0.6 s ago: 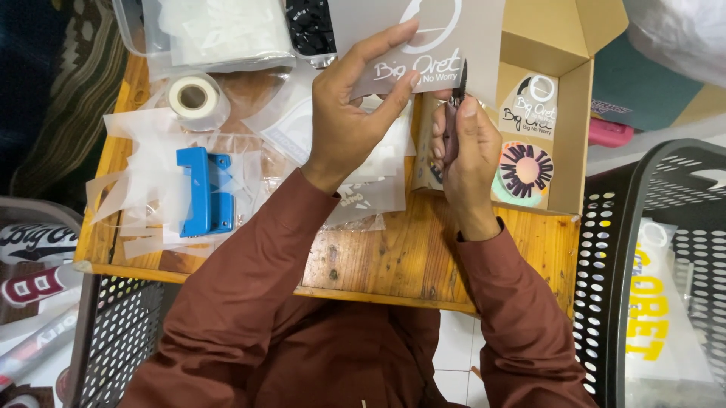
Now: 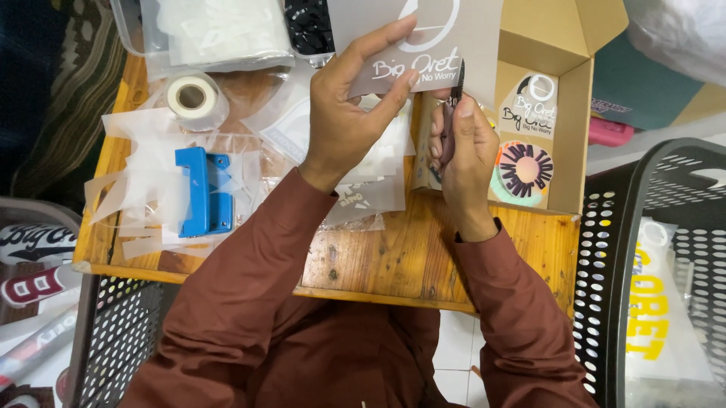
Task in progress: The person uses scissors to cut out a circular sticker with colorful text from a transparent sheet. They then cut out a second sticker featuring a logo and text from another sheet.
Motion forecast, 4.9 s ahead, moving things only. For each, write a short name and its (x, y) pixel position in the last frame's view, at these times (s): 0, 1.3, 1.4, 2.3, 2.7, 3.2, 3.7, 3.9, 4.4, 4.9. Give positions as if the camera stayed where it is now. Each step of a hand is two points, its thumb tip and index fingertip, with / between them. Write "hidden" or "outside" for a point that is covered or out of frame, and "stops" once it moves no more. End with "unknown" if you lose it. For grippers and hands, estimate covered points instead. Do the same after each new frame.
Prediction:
translucent sheet with white Big Oret logo: (415, 35) (415, 38) (416, 38) (420, 39) (423, 40) (427, 44) (437, 50) (437, 50) (437, 53) (432, 50)
scissors with mauve handles: (453, 105) (454, 107) (455, 108) (457, 109) (459, 108) (461, 109) (467, 109) stops
left hand: (415, 73)/(407, 23) (417, 74)/(408, 24) (417, 74)/(407, 23) (420, 79)/(411, 27) (423, 81)/(413, 30) (425, 84)/(418, 31) (431, 91)/(427, 39) (431, 92)/(426, 38) (434, 95)/(430, 41) (429, 90)/(423, 33)
right hand: (466, 102)/(436, 111) (467, 105)/(437, 111) (467, 105)/(439, 110) (467, 105)/(440, 113) (470, 105)/(443, 113) (470, 105)/(445, 113) (477, 103)/(455, 112) (477, 105)/(453, 109) (480, 104)/(458, 115) (477, 104)/(455, 115)

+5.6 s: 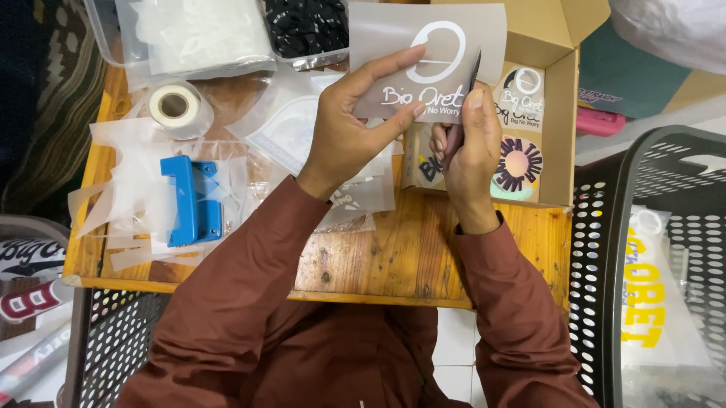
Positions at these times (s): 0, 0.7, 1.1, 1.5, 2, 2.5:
translucent sheet with white Big Oret logo: (428, 62) (431, 62) (430, 64) (433, 66) (435, 69) (441, 72)
left hand: (423, 104)/(418, 52) (425, 107)/(419, 53) (427, 107)/(422, 55) (428, 110)/(426, 58) (429, 112)/(428, 61) (434, 116)/(434, 67)
right hand: (472, 94)/(456, 116) (475, 93)/(454, 109) (476, 95)/(454, 108) (478, 94)/(458, 111) (481, 94)/(458, 108) (486, 90)/(461, 99)

